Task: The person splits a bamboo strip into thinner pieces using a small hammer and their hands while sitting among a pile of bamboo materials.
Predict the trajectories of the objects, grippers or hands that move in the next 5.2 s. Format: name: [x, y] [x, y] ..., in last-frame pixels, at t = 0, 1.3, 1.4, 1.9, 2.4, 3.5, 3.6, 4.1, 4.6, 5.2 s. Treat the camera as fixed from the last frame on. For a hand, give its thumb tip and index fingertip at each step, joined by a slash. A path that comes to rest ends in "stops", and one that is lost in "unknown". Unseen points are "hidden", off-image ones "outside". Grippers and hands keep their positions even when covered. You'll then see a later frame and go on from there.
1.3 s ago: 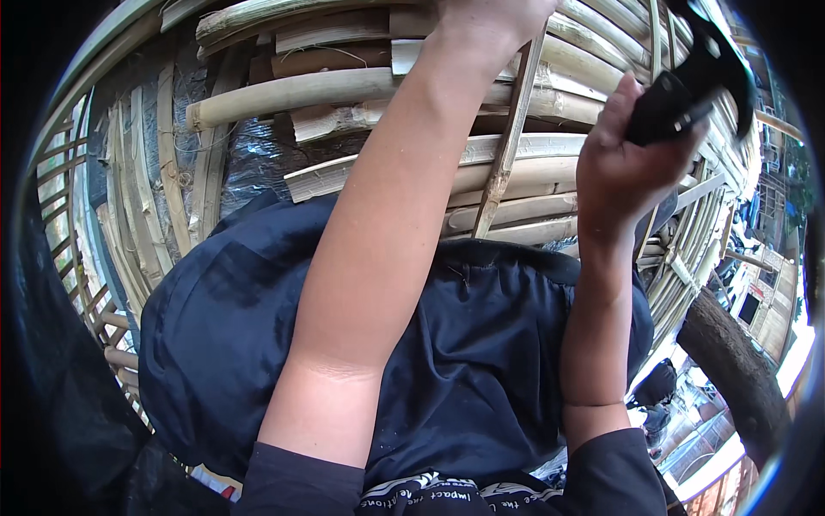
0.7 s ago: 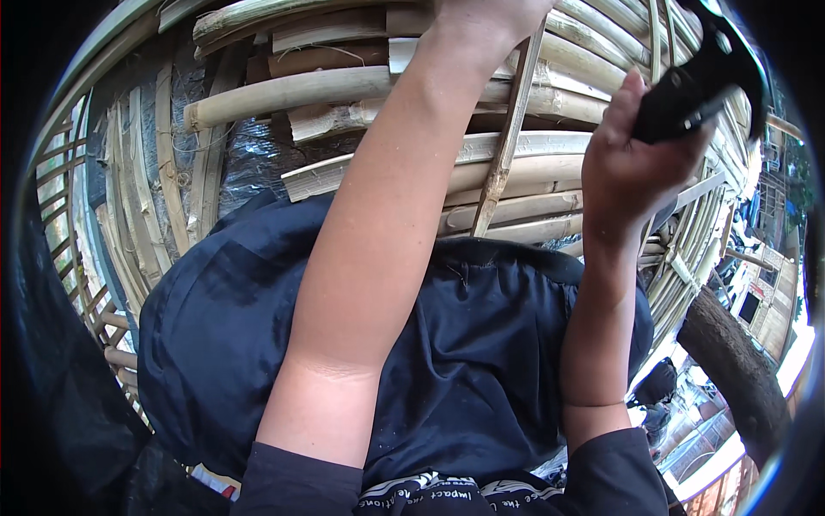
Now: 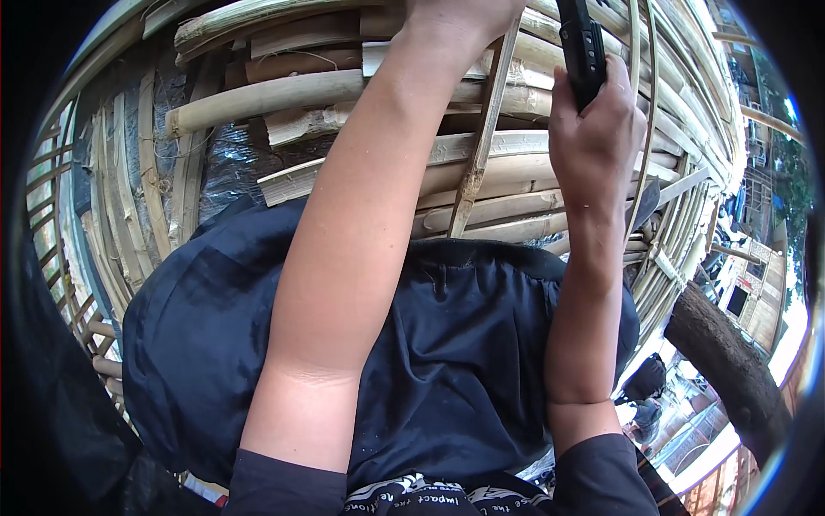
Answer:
small black claw hammer: [580, 39] [696, 79] [709, 96] [745, 163] [716, 130] [575, 41] [569, 40] [641, 45] [635, 39] [594, 56]
left hand: outside outside outside outside outside [513, 49]/outside [519, 69]/outside [522, 87]/outside unknown
right hand: [578, 63]/[609, 70] [643, 58]/[663, 76] [665, 72]/[671, 89] [737, 129]/[728, 134] [703, 100]/[700, 105] [555, 66]/[579, 56] [548, 69]/[572, 55] [579, 68]/[608, 54] [593, 67]/[630, 61] [562, 83]/[602, 59]

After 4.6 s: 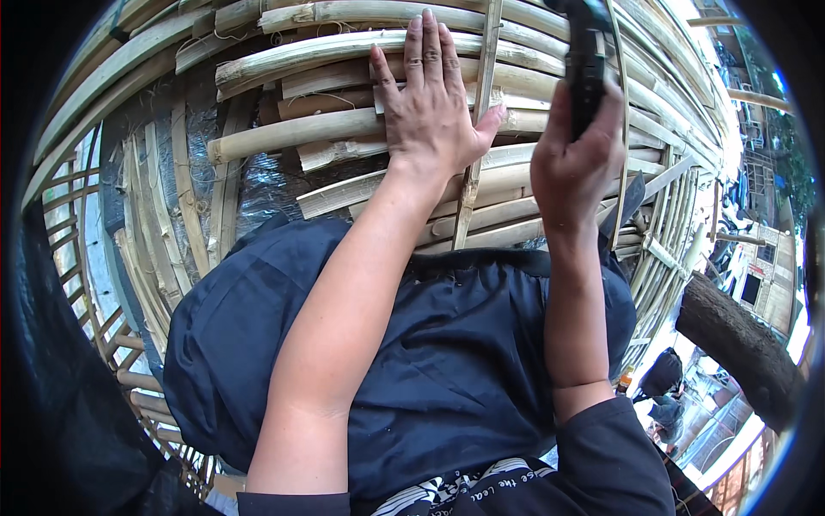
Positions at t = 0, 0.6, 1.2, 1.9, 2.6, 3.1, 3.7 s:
small black claw hammer: [586, 54] [558, 74] [546, 78] [548, 64] [606, 110] [520, 72] [559, 89]
right hand: [554, 85]/[586, 74] [536, 100]/[565, 75] [542, 97]/[557, 70] [534, 90]/[554, 66] [549, 112]/[608, 97] [523, 104]/[548, 85] [546, 110]/[567, 94]

